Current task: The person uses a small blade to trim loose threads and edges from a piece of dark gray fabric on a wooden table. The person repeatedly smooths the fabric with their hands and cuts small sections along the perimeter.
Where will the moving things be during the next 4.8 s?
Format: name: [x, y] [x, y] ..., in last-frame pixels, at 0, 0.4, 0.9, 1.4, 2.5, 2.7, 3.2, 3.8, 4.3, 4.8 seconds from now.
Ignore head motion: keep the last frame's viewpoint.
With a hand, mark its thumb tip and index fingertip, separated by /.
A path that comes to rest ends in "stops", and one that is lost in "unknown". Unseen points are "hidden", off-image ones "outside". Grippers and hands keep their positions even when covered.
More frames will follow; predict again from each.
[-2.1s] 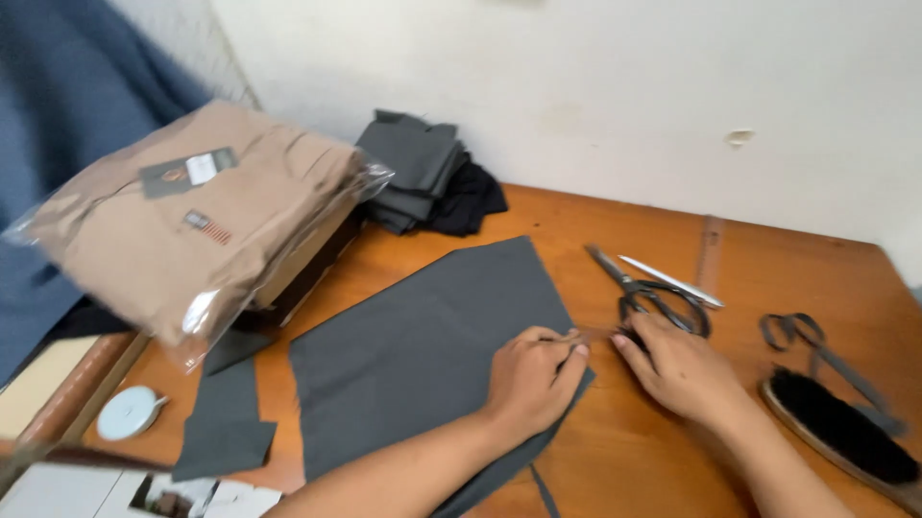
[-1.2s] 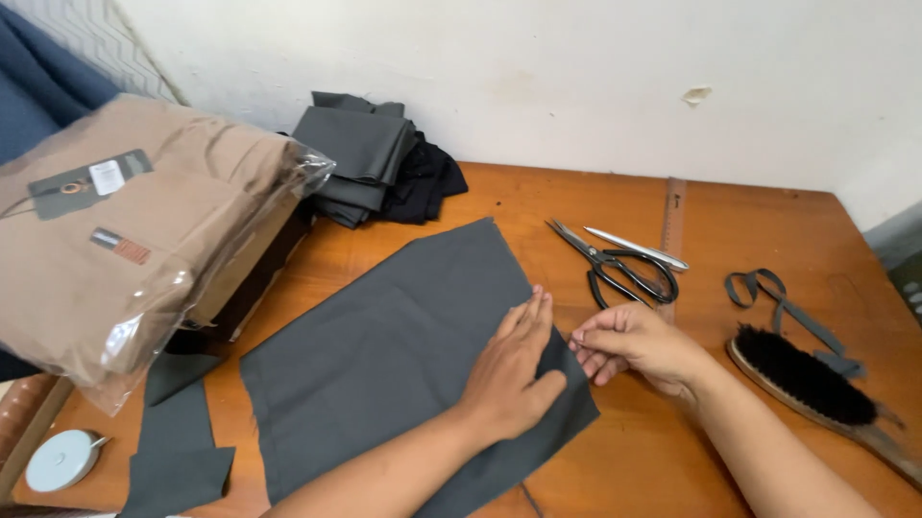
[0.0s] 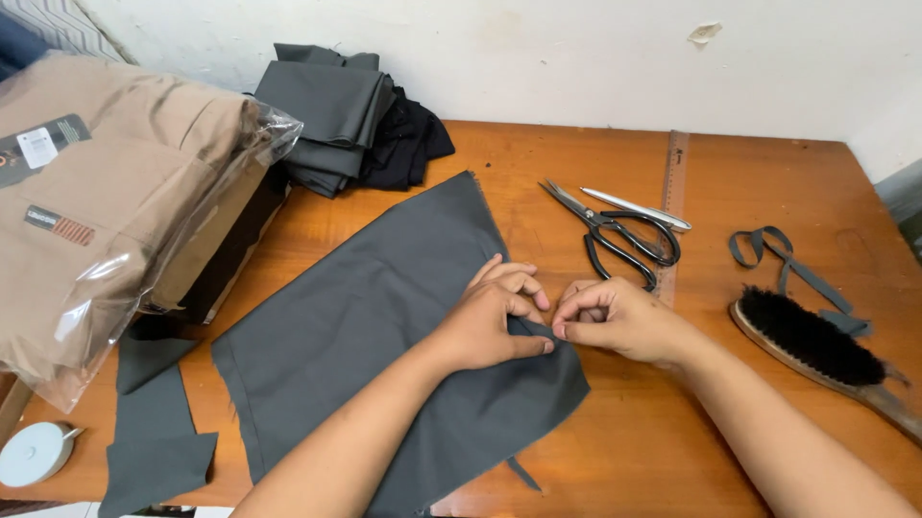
large dark gray fabric piece: [399, 338] [402, 341] [401, 339] [401, 339] [410, 345] stops
left hand: [548, 347]/[541, 337] [546, 358]/[541, 342] [544, 343]/[539, 326] [546, 348]/[537, 335] [566, 366]/[486, 245] [567, 369]/[487, 244] [560, 335]/[505, 246] [566, 347]/[500, 246] [561, 320]/[506, 240] [559, 348]/[536, 331]
right hand: [559, 332]/[547, 331] [559, 322]/[549, 324] [583, 311]/[583, 313] [555, 327]/[552, 327] [586, 277]/[586, 280] [584, 279]/[586, 279] [570, 300]/[580, 293] [566, 304]/[583, 313] [576, 337]/[603, 338] [572, 342]/[573, 341]

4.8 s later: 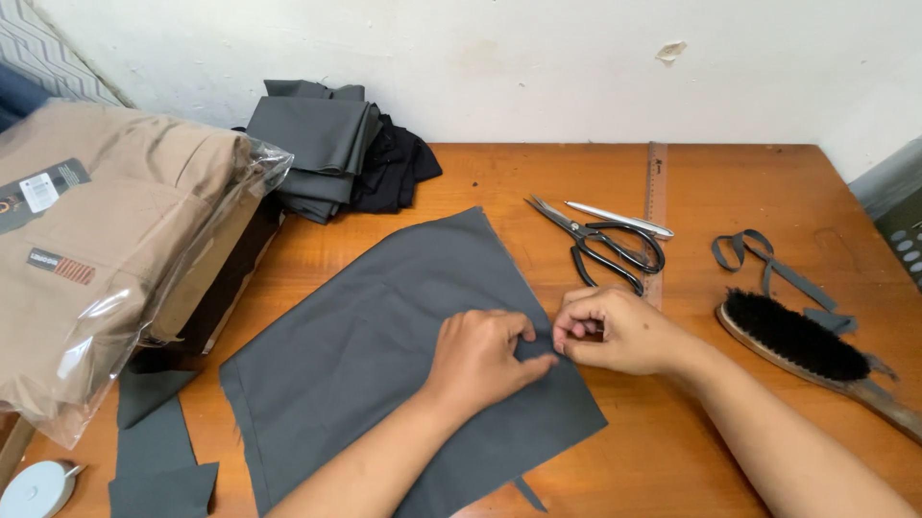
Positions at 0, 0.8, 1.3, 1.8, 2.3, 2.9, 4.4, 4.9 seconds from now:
large dark gray fabric piece: [409, 367] [408, 367] [409, 364] [414, 365] [411, 369] [411, 375] [400, 408] [396, 401]
large black-handled scissors: [592, 242] [592, 242] [592, 242] [592, 242] [592, 242] [623, 221] [639, 219] [633, 224]
left hand: [549, 358]/[526, 343] [535, 331]/[526, 348] [534, 335]/[527, 351] [536, 337]/[527, 354] [544, 336]/[487, 261] [548, 348]/[488, 263] [531, 386]/[473, 278] [527, 329]/[492, 249]
right hand: [562, 352]/[562, 352] [567, 330]/[562, 332] [551, 326]/[548, 328] [581, 273]/[585, 276] [574, 288]/[586, 292] [597, 258]/[603, 262] [593, 275]/[607, 278] [568, 284]/[567, 293]

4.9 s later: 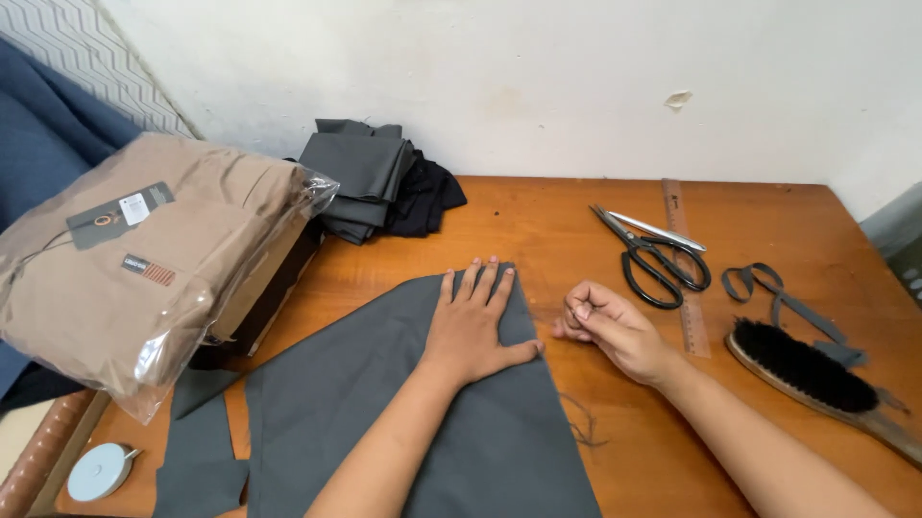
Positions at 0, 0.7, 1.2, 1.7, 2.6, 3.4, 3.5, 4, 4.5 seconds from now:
large dark gray fabric piece: [418, 410] [416, 401] [413, 401] [412, 399] [416, 405] [417, 412] [421, 416] [412, 403] [397, 393]
left hand: [541, 347]/[510, 273] [534, 327]/[485, 253] [521, 310]/[476, 256] [528, 317]/[474, 254] [531, 343]/[504, 272] [533, 398]/[531, 284] [530, 413]/[541, 294] [538, 345]/[503, 261] [502, 315]/[450, 243]
right hand: [579, 306]/[579, 315] [701, 248]/[698, 255] [551, 388]/[553, 375] [587, 341]/[597, 342] [577, 298]/[575, 311] [708, 215]/[703, 234] [722, 212]/[714, 225] [589, 336]/[584, 318] [555, 395]/[552, 386]

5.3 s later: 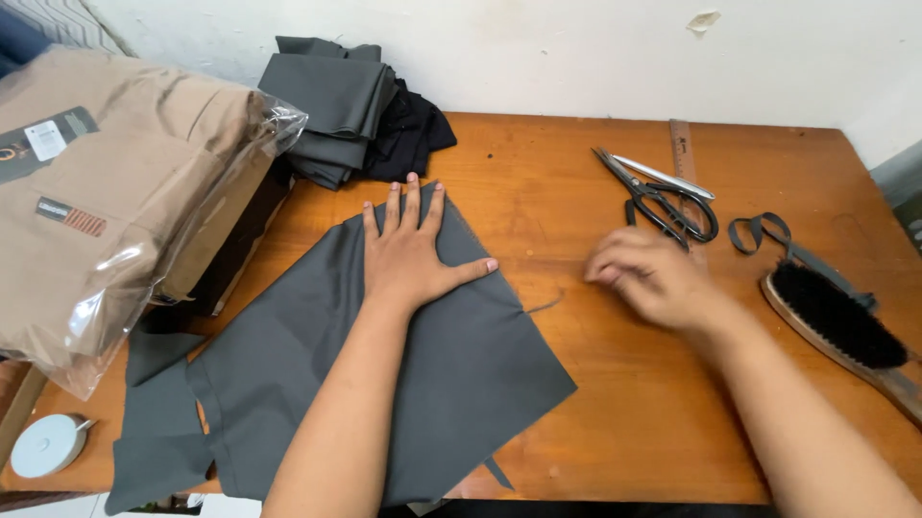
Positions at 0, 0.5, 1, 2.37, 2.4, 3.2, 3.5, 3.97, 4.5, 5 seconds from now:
large dark gray fabric piece: [385, 348] [385, 348] [384, 353] [391, 352] [391, 352] [406, 363] [407, 363] [408, 364] [408, 367] [399, 359]
left hand: [499, 265]/[438, 188] [500, 266]/[441, 188] [514, 274]/[456, 192] [500, 252]/[453, 192] [498, 248]/[453, 192] [512, 243]/[511, 250] [512, 243]/[512, 251] [518, 247]/[512, 256] [518, 249]/[488, 268] [507, 254]/[477, 226]
right hand: [595, 277]/[588, 280] [543, 309]/[558, 306] [566, 288]/[570, 306] [547, 326]/[545, 319] [547, 328]/[544, 320] [551, 325]/[541, 327] [558, 326]/[550, 329] [560, 324]/[542, 326] [589, 281]/[593, 294] [583, 266]/[575, 275]

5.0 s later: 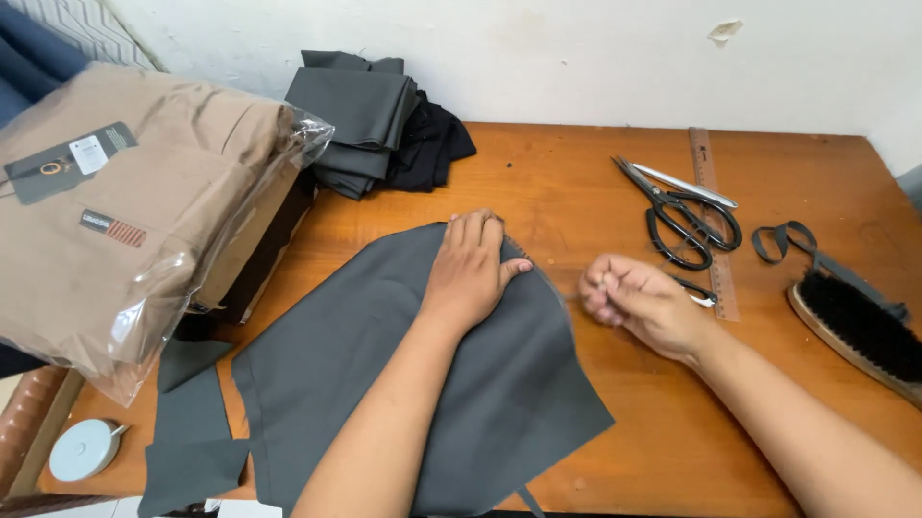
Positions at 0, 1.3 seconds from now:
left hand: [529, 264]/[499, 236] [569, 325]/[535, 231]
right hand: [608, 277]/[599, 285] [667, 220]/[667, 219]

